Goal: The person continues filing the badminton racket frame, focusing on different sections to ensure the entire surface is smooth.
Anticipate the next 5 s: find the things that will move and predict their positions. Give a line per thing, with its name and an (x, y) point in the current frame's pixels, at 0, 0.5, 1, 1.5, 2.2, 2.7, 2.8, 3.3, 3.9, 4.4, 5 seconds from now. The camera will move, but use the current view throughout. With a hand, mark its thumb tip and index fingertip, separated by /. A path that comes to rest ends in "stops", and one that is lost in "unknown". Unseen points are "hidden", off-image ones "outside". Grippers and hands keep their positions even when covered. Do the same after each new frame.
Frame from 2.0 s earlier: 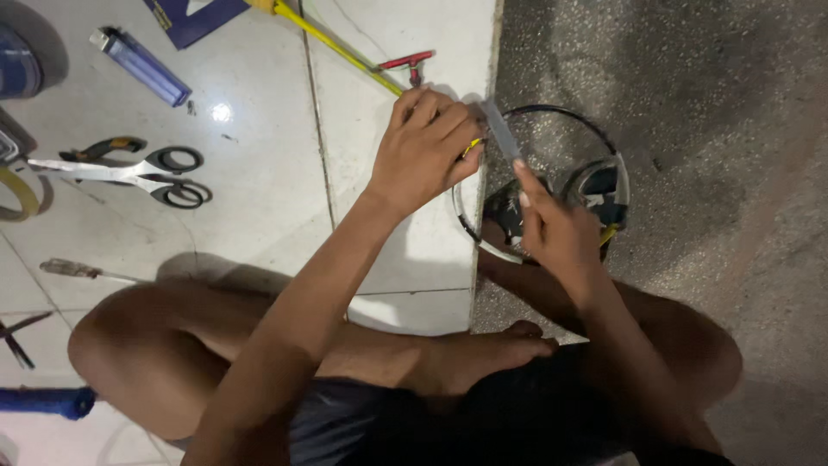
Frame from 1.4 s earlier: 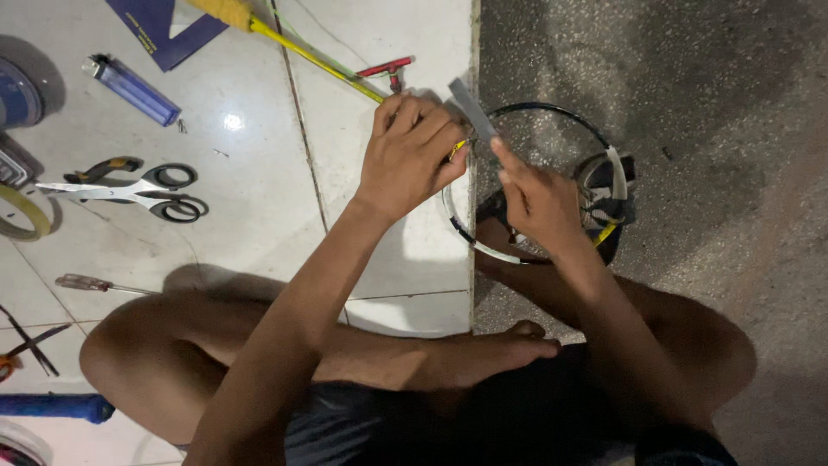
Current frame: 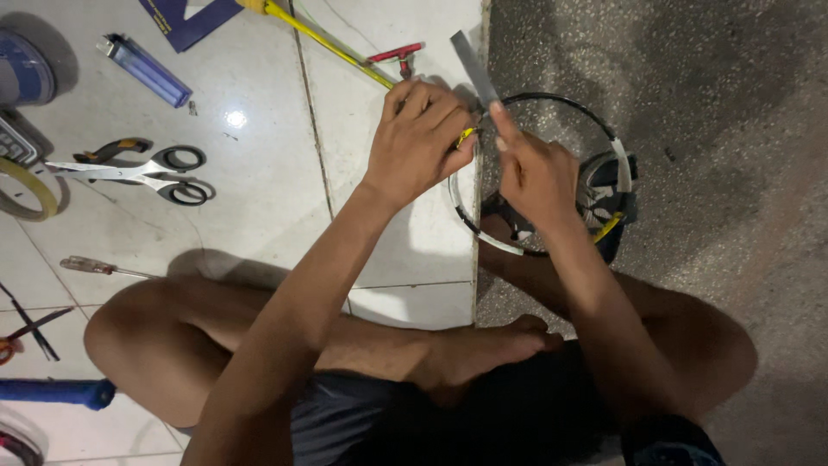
yellow badminton racket: (389, 85) (390, 85) (390, 84) (395, 88) (395, 128) (337, 300) (341, 313) (338, 292) (388, 242) (369, 240) (372, 239)
flat metal file with blue handle: (484, 85) (483, 98) (487, 105) (624, 71) (636, 67) outside outside outside (566, 334) (504, 308) (480, 269)
left hand: (473, 124)/(460, 127) (470, 125)/(464, 123) (469, 122)/(463, 123) (491, 157)/(470, 97) (437, 154)/(434, 136) (426, 382)/(401, 343) (420, 428)/(400, 389) (442, 354)/(430, 344) (449, 293)/(451, 289) (433, 286)/(432, 283) (436, 282)/(423, 290)
right hand: (512, 145)/(498, 108) (509, 150)/(501, 116) (508, 162)/(502, 126) (616, 136)/(583, 126) (575, 129)/(609, 152) (655, 335)/(664, 361) (667, 336)/(669, 349) (640, 337)/(644, 342) (545, 425)/(578, 357) (502, 393)/(516, 345) (479, 358)/(488, 298)

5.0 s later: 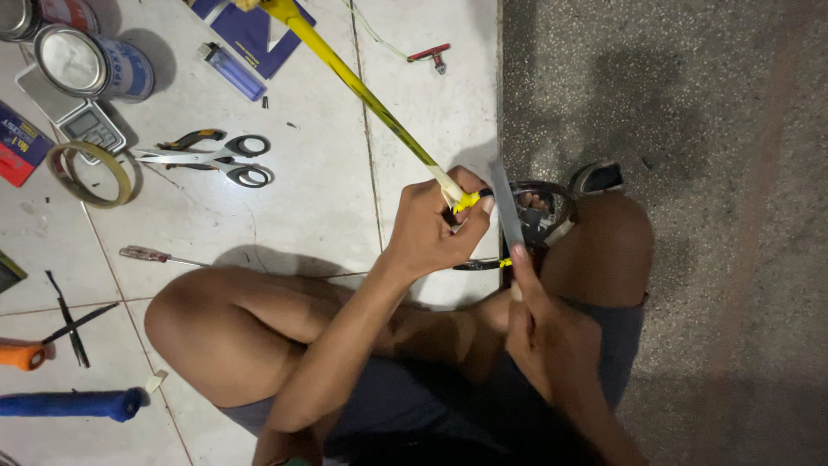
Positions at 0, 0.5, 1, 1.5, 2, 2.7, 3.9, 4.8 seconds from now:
yellow badminton racket: (433, 168) (426, 172) (424, 182) (429, 179) (424, 177) (425, 182) (433, 190) (438, 204)
flat metal file with blue handle: (510, 223) (543, 213) (481, 135) (511, 219) (532, 233) (544, 234) (485, 168) (554, 193)
left hand: (488, 201)/(477, 210) (480, 203)/(472, 209) (477, 213)/(467, 216) (484, 210)/(472, 219) (479, 209)/(471, 217) (480, 214)/(469, 219) (484, 224)/(466, 233) (488, 232)/(475, 238)
right hand: (517, 304)/(519, 249) (547, 302)/(556, 260) (500, 229)/(493, 168) (515, 295)/(522, 248) (537, 317)/(544, 273) (534, 321)/(557, 268) (507, 254)/(496, 197) (548, 304)/(565, 238)

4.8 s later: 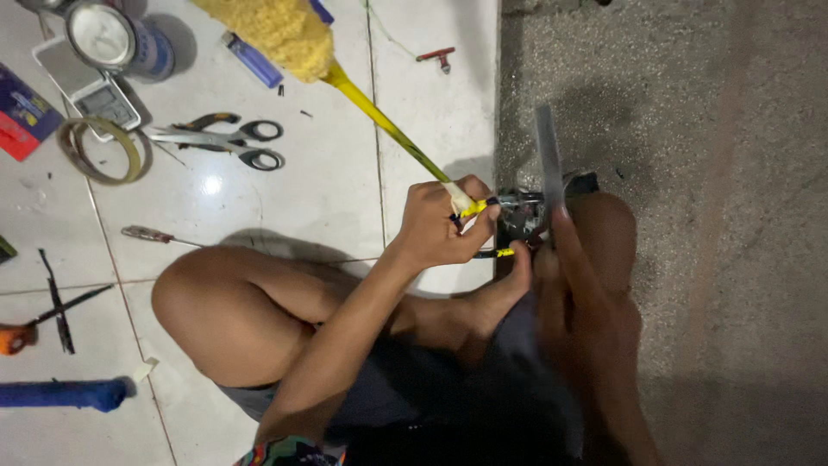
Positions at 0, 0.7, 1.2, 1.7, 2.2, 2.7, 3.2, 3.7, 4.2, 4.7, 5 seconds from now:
yellow badminton racket: (446, 181) (444, 180) (435, 181) (432, 174) (428, 173) (431, 178) (426, 172) (427, 173) (431, 178) (436, 180) (430, 184)
flat metal file with blue handle: (551, 171) (554, 180) (487, 153) (509, 224) (553, 176) (491, 159) (505, 231) (524, 142) (494, 170) (508, 221) (482, 150)
right hand: (545, 271)/(560, 211) (548, 278)/(562, 222) (505, 235)/(495, 179) (519, 299)/(511, 247) (558, 275)/(561, 219) (505, 241)/(499, 195) (520, 298)/(515, 254) (532, 222)/(529, 174) (512, 258)/(505, 201) (522, 311)/(523, 252) (501, 222)/(490, 172)

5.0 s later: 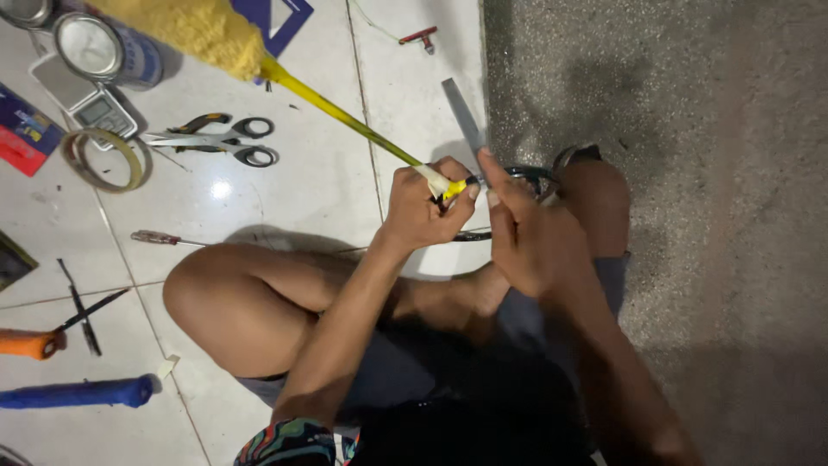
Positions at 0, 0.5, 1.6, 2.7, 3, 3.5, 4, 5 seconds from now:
yellow badminton racket: (418, 166) (413, 167) (419, 173) (438, 169) (428, 156) (409, 127) (366, 30) (362, 19)
flat metal file with blue handle: (468, 127) (497, 203) (492, 188) (504, 191) (485, 126) (539, 53) (548, 46) (685, 81)
left hand: (473, 187)/(463, 196) (471, 186)/(462, 196) (480, 190)/(465, 197) (482, 189)/(464, 199) (476, 187)/(467, 188) (465, 174)/(455, 172) (381, 115)/(306, 91) (303, 199)/(337, 231)
right hand: (492, 197)/(478, 149) (524, 287)/(508, 229) (514, 275)/(506, 221) (524, 259)/(515, 202) (509, 210)/(500, 143) (499, 149)/(529, 150) (462, 142)/(480, 147) (498, 148)/(527, 149)

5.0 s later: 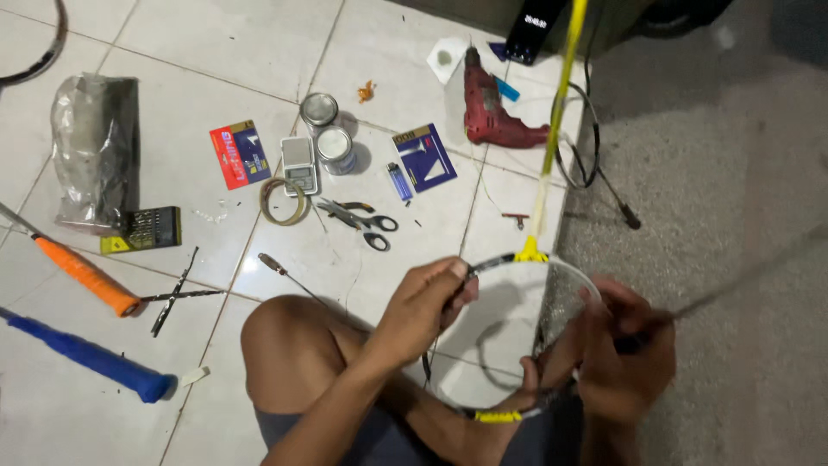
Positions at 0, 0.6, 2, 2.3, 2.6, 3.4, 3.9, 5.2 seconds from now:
yellow badminton racket: (542, 194) (524, 207) (463, 207) stops
flat metal file with blue handle: (718, 291) (666, 287) (491, 250) (462, 266) (456, 259) (453, 252) (454, 256) (457, 259)
left hand: (463, 266)/(470, 297) (458, 265)/(468, 271) (442, 255)/(440, 247) stops
right hand: (588, 292)/(607, 301) (559, 307)/(565, 299) (500, 282)/(506, 260) (482, 304)/(470, 276) (476, 301)/(465, 274) (472, 293)/(461, 268) (474, 295)/(462, 270) (473, 298)/(465, 273)

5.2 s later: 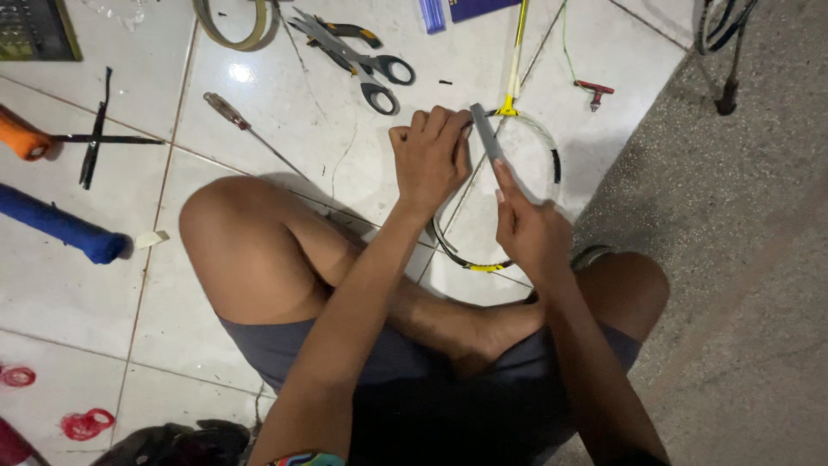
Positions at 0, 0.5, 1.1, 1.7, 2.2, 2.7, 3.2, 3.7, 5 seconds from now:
yellow badminton racket: (515, 62) (513, 64) (514, 64) (514, 62) (513, 49) (581, 25) (671, 154) (674, 177) (673, 147)
flat metal file with blue handle: (489, 140) (486, 128) (486, 125) (485, 126) (542, 116) (722, 131) (747, 167) (621, 280) (574, 153)
left hand: (468, 131)/(470, 121) (466, 131)/(470, 120) (465, 131)/(468, 121) (468, 131)/(469, 120) (459, 130)/(458, 119) (476, 134)/(476, 129) (505, 204)/(503, 195) (507, 210)/(497, 221) (514, 188)/(523, 175)
right hand: (498, 198)/(495, 162) (500, 186)/(495, 151) (496, 186)/(491, 151) (495, 185)/(492, 149) (537, 173)/(566, 126) (624, 178)/(655, 167) (624, 201)/(639, 230) (585, 360)/(591, 338) (557, 243)/(553, 200)

